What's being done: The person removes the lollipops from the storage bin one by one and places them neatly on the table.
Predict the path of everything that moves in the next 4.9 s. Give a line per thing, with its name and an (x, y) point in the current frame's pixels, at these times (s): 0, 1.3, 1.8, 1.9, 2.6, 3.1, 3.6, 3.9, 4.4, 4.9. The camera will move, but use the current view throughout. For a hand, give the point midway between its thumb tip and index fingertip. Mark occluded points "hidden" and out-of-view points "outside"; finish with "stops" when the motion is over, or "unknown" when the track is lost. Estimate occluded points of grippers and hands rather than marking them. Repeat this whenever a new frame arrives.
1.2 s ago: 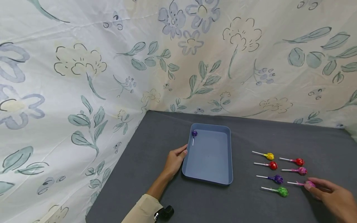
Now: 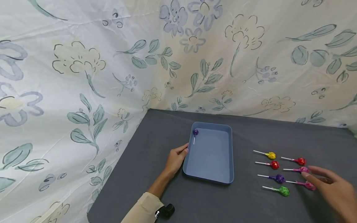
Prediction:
right hand: (311, 171) (232, 142) (220, 137) (219, 137) (210, 134) (205, 131) (202, 131) (200, 131) (198, 131) (196, 131)

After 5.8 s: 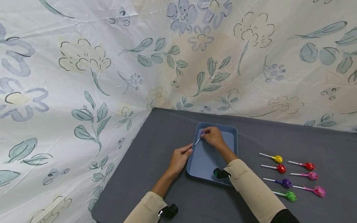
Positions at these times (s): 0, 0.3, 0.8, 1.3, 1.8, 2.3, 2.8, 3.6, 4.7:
purple lollipop: (202, 133) (206, 132) (209, 131) (215, 134) (223, 138) (234, 147) (243, 152) (263, 167) (300, 189)
right hand: (203, 134) (206, 133) (208, 132) (214, 134) (223, 138) (232, 146) (242, 152) (263, 166) (300, 186)

